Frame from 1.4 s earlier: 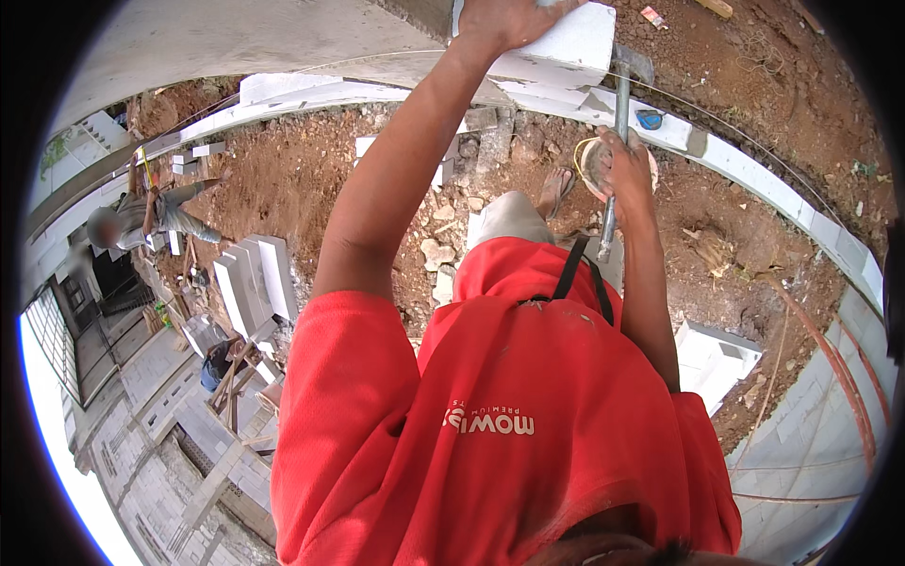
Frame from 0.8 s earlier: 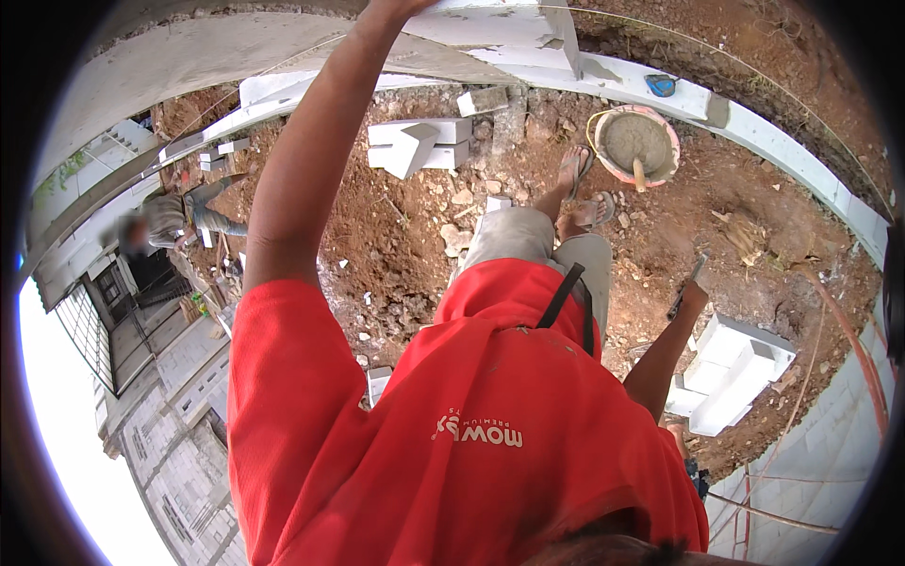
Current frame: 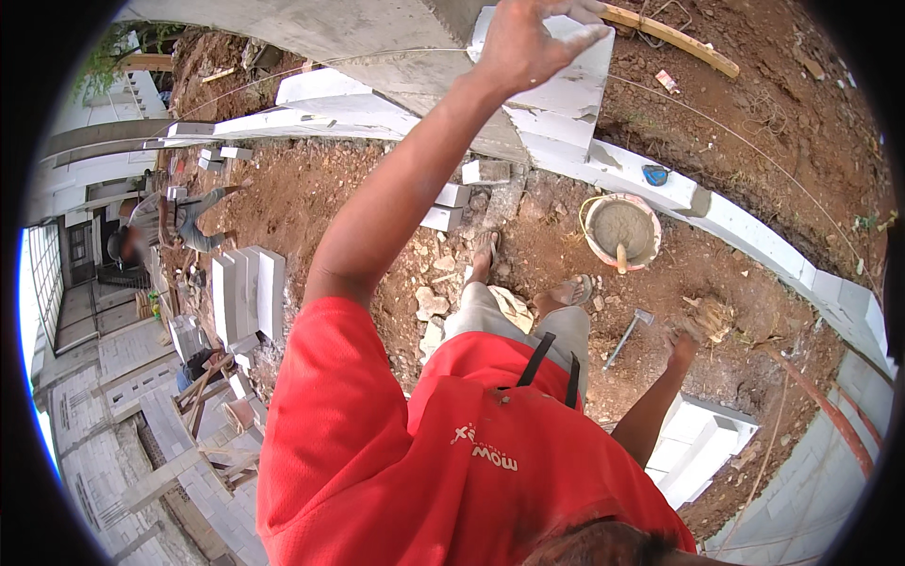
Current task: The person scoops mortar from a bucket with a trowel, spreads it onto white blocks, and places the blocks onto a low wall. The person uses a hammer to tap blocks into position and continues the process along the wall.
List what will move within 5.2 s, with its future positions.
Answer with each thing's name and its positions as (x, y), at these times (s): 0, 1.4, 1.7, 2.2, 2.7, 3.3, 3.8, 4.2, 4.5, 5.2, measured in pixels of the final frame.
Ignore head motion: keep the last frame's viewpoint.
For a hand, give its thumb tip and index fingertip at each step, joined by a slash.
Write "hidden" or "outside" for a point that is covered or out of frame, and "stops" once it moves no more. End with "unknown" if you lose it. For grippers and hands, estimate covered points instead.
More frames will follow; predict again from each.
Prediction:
short white cut block: hidden (435, 204) (519, 207) (547, 198) stops
pink mortar bucket: (621, 231) (621, 231) (622, 230) (625, 231) (597, 234) (483, 245) (465, 239) (484, 239) stops
wooden-handled trowel: (621, 250) (621, 250) (633, 258) (619, 255) (604, 253) (493, 259) (474, 250) (491, 250) (488, 253) (495, 248)
left hand: (602, 45)/(590, 36) (438, 221)/(422, 200) (511, 216)/(493, 197) (434, 310)/(430, 312) (419, 400)/(419, 401) (344, 340)/(349, 343) (358, 343)/(361, 347) (366, 325)/(366, 324) (381, 326)/(376, 316) (397, 324)/(392, 309)
right hand: (679, 329)/(681, 323) (598, 266)/(598, 262) (601, 242)/(611, 247) (607, 216)/(610, 225) (618, 239)/(619, 247) (504, 254)/(510, 262) (486, 253)/(488, 261) (495, 253)/(496, 259) (460, 262)/(472, 262) (485, 259)/(496, 267)

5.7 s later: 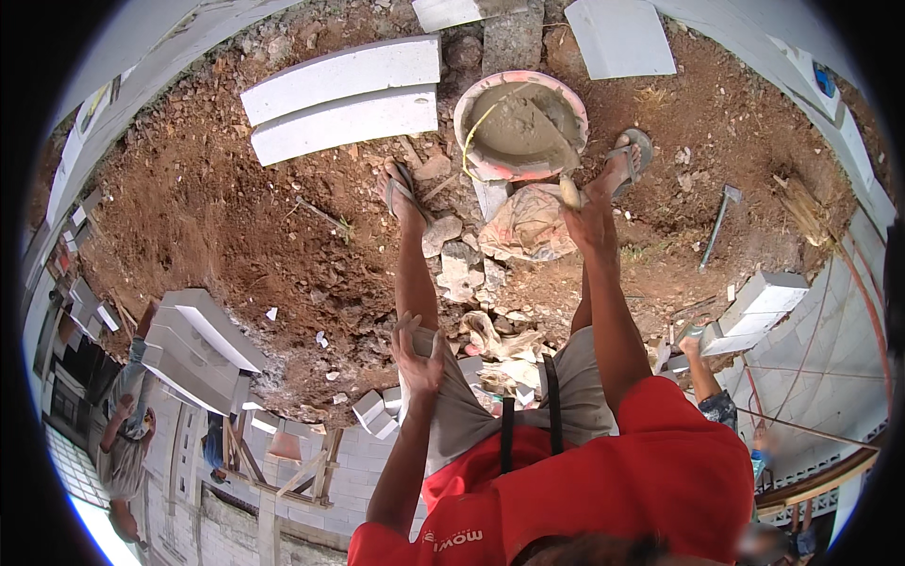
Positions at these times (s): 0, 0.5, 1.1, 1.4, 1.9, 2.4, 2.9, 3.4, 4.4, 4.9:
wooden-handled trowel: (557, 160) (602, 197) (560, 162) (569, 165) (696, 115) hidden hidden hidden (755, 58) (724, 35)
left hand: (440, 336)/(418, 321) (447, 337)/(428, 323) (440, 327)/(421, 313) (430, 320)/(411, 308) (551, 2)/outside unknown
right hand: (560, 201)/(580, 187) (621, 230)/(632, 217) (536, 185)/(536, 198) (555, 207)/(559, 202) (668, 173)/(680, 158) unknown

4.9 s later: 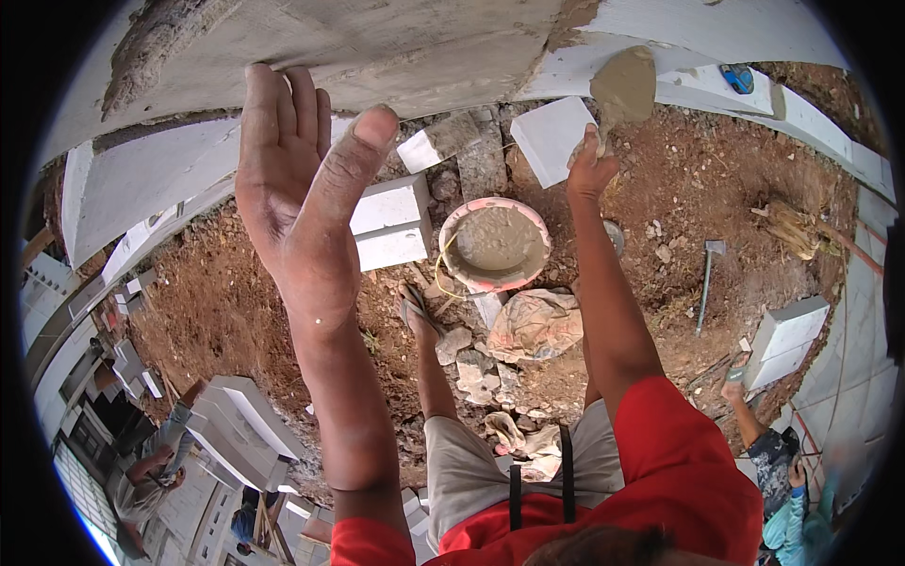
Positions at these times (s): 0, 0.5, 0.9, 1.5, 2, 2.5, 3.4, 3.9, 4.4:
wooden-handled trowel: (615, 105) (598, 140) (543, 252) (541, 262) (559, 126) (636, 131) (576, 138) (289, 124) (288, 105)
left hand: (372, 123)/(268, 75) (414, 109)/(295, 55) (399, 129)/(326, 67) (408, 140)/(341, 69) (408, 136)/(336, 64) (415, 133)/(337, 57) (94, 240)/(63, 234) (106, 204)/(90, 171) (100, 207)/(91, 175)
right hand: (584, 123)/(581, 133) (570, 179)/(578, 183) (547, 286)/(561, 269) (536, 288)/(550, 282) (549, 167)/(553, 171) (604, 141)/(604, 147) (533, 163)/(527, 178) (299, 158)/(322, 164) (279, 160)/(309, 141)

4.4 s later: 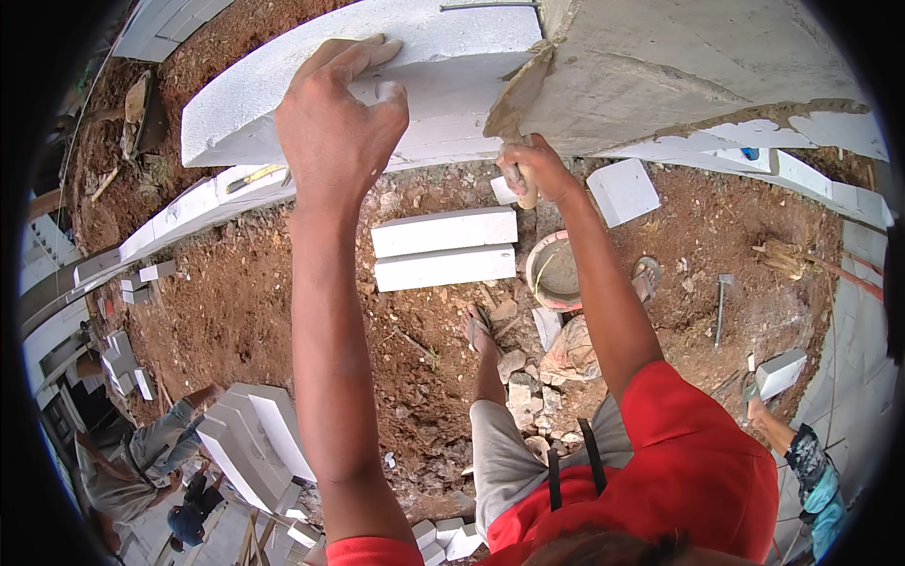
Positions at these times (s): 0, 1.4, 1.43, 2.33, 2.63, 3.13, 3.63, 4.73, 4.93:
wooden-handled trowel: (515, 113) (582, 294) (580, 294) (612, 287) (594, 218) (552, 119) (573, 120) (563, 72) (558, 58)
left hand: (385, 84)/(386, 49) (372, 80)/(381, 40) (364, 78)/(373, 39) (364, 91)/(372, 51) (387, 93)/(396, 57) (337, 41)/(346, 17) (345, 43)/(354, 24) stops
right hand: (504, 150)/(513, 146) (580, 318)/(586, 318) (578, 314)/(584, 314) (616, 337)/(615, 319) (587, 356)/(591, 305) (491, 224)/(556, 186) (494, 226)/(544, 203) (485, 177)/(552, 145) (489, 163)/(553, 123)

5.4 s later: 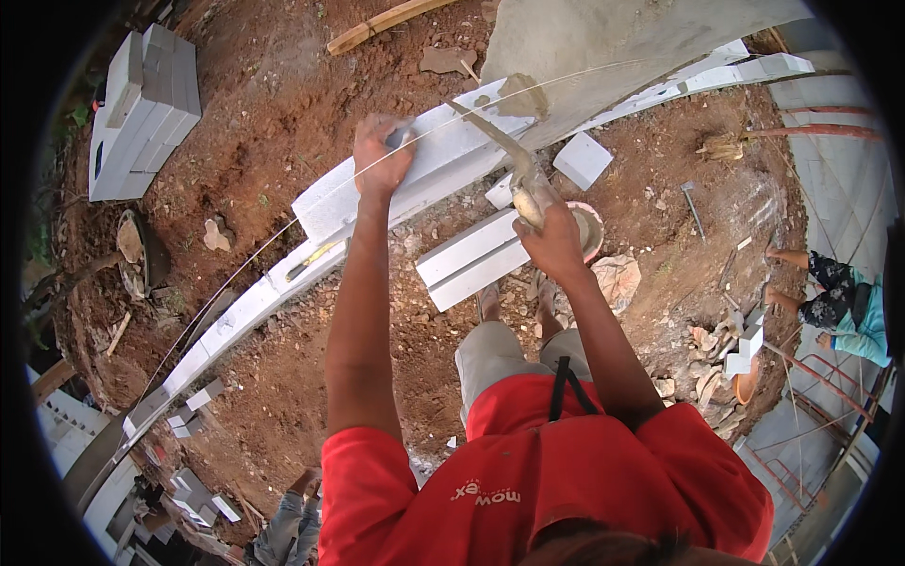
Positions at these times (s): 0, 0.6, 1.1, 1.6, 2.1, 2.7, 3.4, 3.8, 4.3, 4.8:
wooden-handled trowel: (509, 153) (555, 126) (603, 254) (565, 239) (582, 254) (564, 194) (423, 132) (434, 113) (389, 218) (450, 145)
left hand: (410, 134)/(409, 120) (403, 131)/(398, 120) (353, 153)/(336, 141) (273, 167)/(259, 153) (298, 157)/(287, 147) (363, 156)/(350, 143) (317, 220)/(314, 205) (321, 222)/(314, 208) stops
right hand: (520, 220)/(531, 184) (581, 174)/(580, 148) (606, 271)/(610, 270) (563, 252)/(567, 256) (599, 270)/(598, 273) (609, 217)/(596, 202) (465, 164)/(458, 132) (488, 143)/(497, 126) (412, 222)/(444, 213) (486, 161)/(517, 148)

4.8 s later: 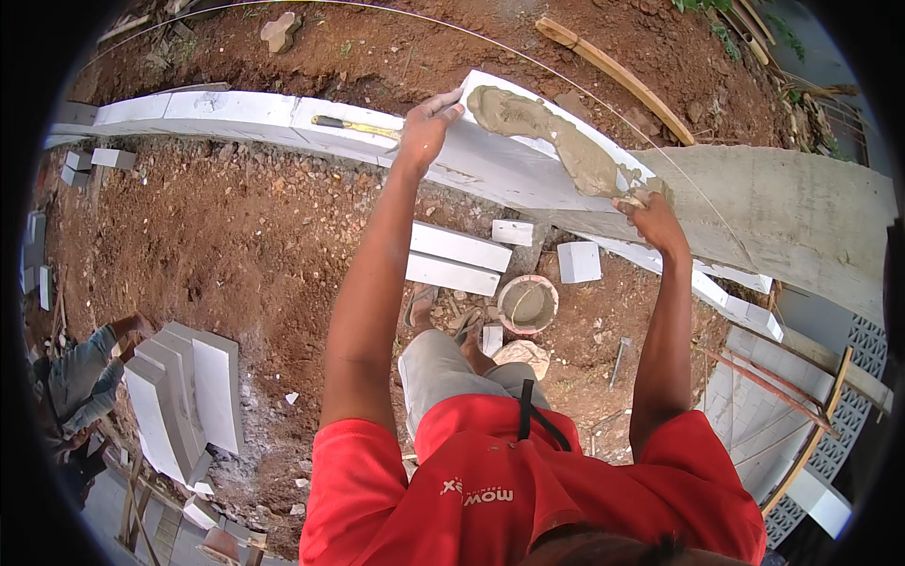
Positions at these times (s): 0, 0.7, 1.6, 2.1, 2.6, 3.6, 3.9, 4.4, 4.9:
wooden-handled trowel: (595, 173) (566, 222) (533, 252) (526, 182) (546, 242) (514, 309) (517, 314) (573, 327) (642, 207)
left hand: (459, 108)/(459, 94) (450, 108)/(449, 95) (449, 108)/(449, 94) (448, 107)/(450, 94) (437, 106)/(438, 91) (370, 45)/(362, 31) (380, 50)/(385, 38) (388, 72)/(377, 64) (427, 96)/(425, 87)
right hand: (612, 207)/(627, 218) (563, 261)/(571, 257) (506, 290)/(515, 279) (505, 220)/(512, 222) (554, 271)/(541, 287) (504, 314)/(503, 318) (519, 330)/(513, 334) (571, 348)/(571, 344) (640, 257)/(642, 237)

